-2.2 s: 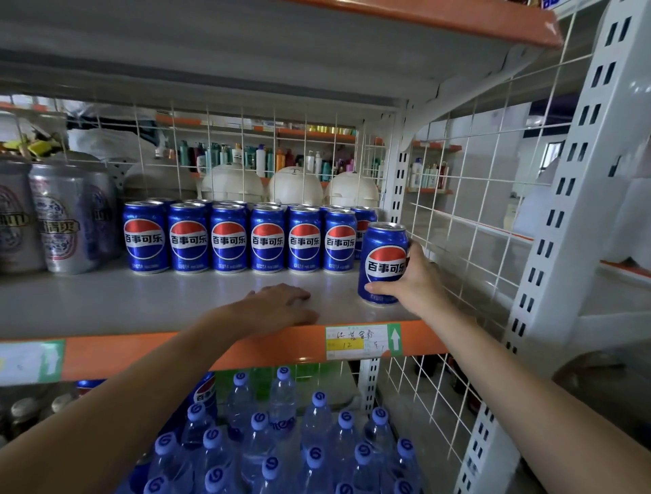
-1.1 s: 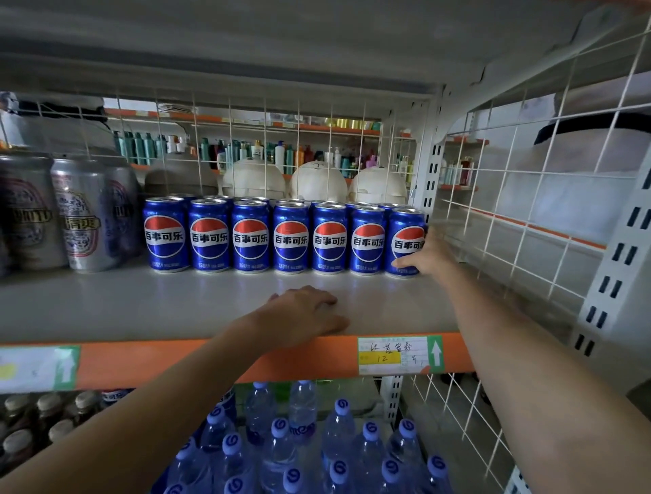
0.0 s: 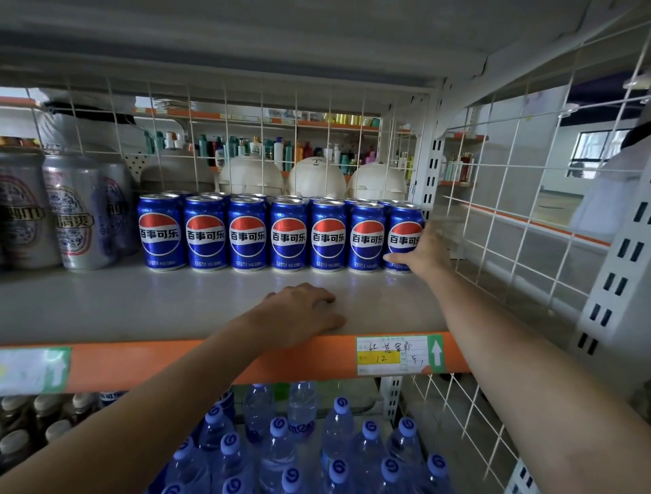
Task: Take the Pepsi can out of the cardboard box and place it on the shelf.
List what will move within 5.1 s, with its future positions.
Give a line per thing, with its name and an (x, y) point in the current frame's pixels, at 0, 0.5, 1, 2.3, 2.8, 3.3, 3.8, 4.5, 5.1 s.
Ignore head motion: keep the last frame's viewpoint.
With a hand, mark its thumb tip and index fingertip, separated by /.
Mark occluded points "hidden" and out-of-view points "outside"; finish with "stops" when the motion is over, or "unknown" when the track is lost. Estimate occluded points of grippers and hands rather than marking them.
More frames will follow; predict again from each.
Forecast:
left hand: (345, 314)/(340, 292) (342, 313)/(336, 291) (391, 314)/(385, 261) outside unknown
right hand: (381, 259)/(416, 230) (389, 292)/(402, 281) (429, 282)/(434, 261) outside outside outside outside outside outside

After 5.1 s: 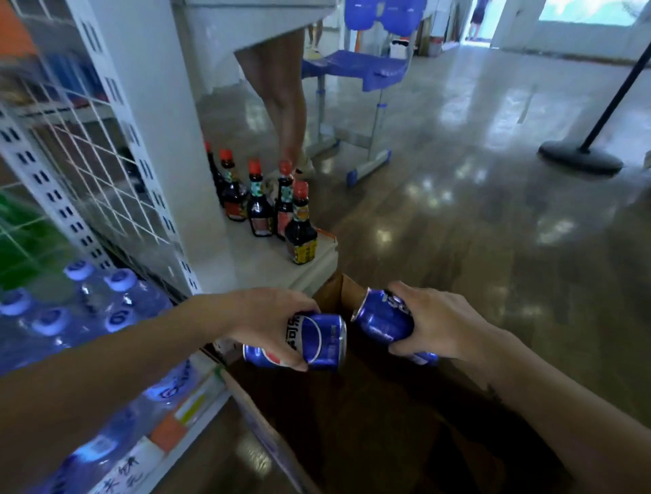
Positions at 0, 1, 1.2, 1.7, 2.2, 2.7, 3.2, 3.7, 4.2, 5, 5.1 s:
blue Pepsi can: (395, 325) outside outside outside outside outside stops
right hand: (384, 348)/(382, 294) outside unknown

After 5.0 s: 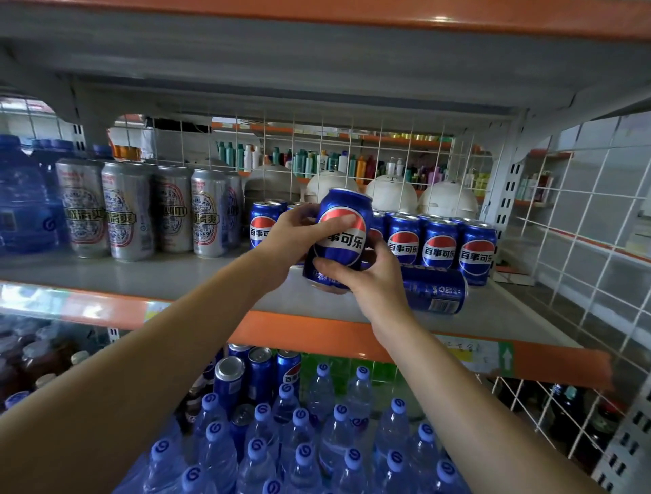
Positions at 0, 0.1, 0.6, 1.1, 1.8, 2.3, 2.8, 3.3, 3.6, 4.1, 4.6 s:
blue Pepsi can: (340, 238) (335, 239) (283, 243) (260, 247) (256, 247) (257, 242) stops
left hand: (348, 219)/(337, 210) (345, 218)/(333, 210) (288, 227)/(286, 215) (264, 237)/(265, 225) (260, 277)/(244, 225) (262, 272)/(243, 222) (259, 270)/(245, 225) (259, 271)/(246, 228) (261, 274)/(246, 234) (262, 282)/(253, 245) (295, 293)/(290, 287)
right hand: (317, 260)/(345, 234) (312, 260)/(341, 233) (306, 283)/(322, 247) (302, 300)/(318, 284) (300, 297)/(315, 277) (300, 297)/(315, 278) (300, 296)/(314, 279) (300, 297)/(315, 279) (300, 296)/(315, 278) (301, 299)/(318, 281) (318, 279)/(320, 266)

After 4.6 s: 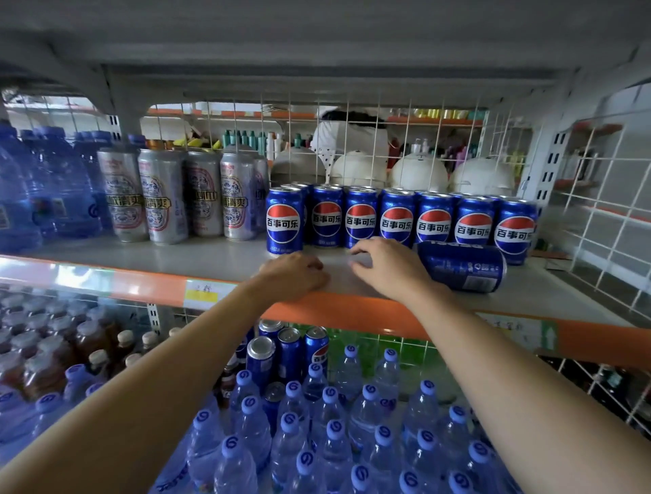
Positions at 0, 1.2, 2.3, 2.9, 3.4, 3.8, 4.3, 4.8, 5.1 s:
blue Pepsi can: (460, 267) (430, 248) (405, 243) (417, 241) (403, 242) (405, 236) (393, 234) (337, 235) (330, 232)
left hand: (325, 272)/(319, 267) (344, 246)/(334, 226) (401, 220)/(372, 211) (416, 232)/(404, 201) (414, 215)/(399, 197) (430, 212)/(405, 198) (364, 209)/(354, 200) (292, 274)/(285, 260) (289, 273)/(285, 261)
right hand: (348, 258)/(349, 245) (419, 263)/(442, 222) (396, 283)/(423, 218) (426, 263)/(420, 239) (391, 280)/(418, 214) (373, 280)/(407, 230) (367, 263)/(404, 222) (313, 256)/(348, 224) (308, 255)/(347, 221)

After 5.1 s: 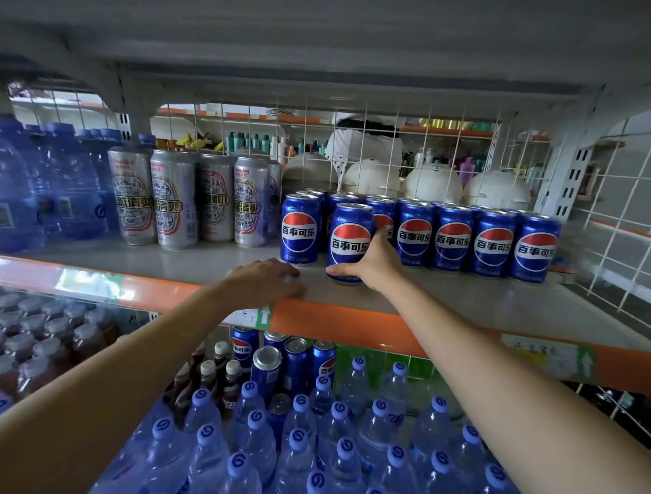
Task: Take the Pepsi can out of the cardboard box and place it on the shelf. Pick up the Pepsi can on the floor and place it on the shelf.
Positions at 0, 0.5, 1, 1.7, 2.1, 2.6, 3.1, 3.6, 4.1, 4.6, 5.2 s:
blue Pepsi can: (350, 243) (349, 242) (339, 233) stops
left hand: (306, 284)/(300, 271) (306, 286)/(302, 273) (306, 284)/(301, 270) (307, 283)/(301, 268) (305, 283)/(302, 270) (299, 276)/(296, 263) (364, 303)/(353, 286) (366, 307)/(359, 274) (357, 311)/(359, 260) (359, 247)/(347, 201) (165, 271)/(201, 182)
right hand: (326, 267)/(365, 232) (339, 278)/(358, 243) (330, 265)/(352, 236) (329, 264)/(354, 234) (329, 261)/(355, 240) (368, 272)/(391, 251) (432, 314)/(444, 284) (436, 323)/(448, 284) (401, 322)/(421, 271) (446, 261)/(460, 219) (438, 300)/(449, 204)

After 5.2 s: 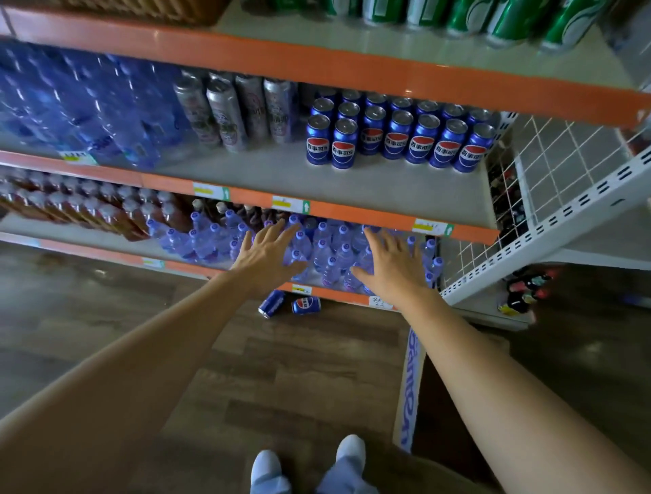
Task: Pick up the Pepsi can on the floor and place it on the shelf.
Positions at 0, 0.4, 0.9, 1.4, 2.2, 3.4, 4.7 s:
blue Pepsi can: (272, 303) (272, 303) (272, 303) (272, 303) (272, 303) (273, 305) (265, 289)
blue Pepsi can: (306, 305) (306, 305) (306, 305) (306, 305) (306, 305) (303, 308) (316, 292)
left hand: (306, 260)/(296, 217) (222, 287)/(219, 243) (223, 304)/(215, 266) (256, 308)/(250, 279) (272, 310)/(269, 287) (277, 312)/(275, 288) (269, 297)/(275, 269)
right hand: (351, 265)/(369, 224) (276, 289)/(297, 246) (268, 306)/(280, 268) (287, 309)/(296, 279) (294, 313)/(294, 293) (295, 317)/(298, 297) (302, 298)/(312, 281)

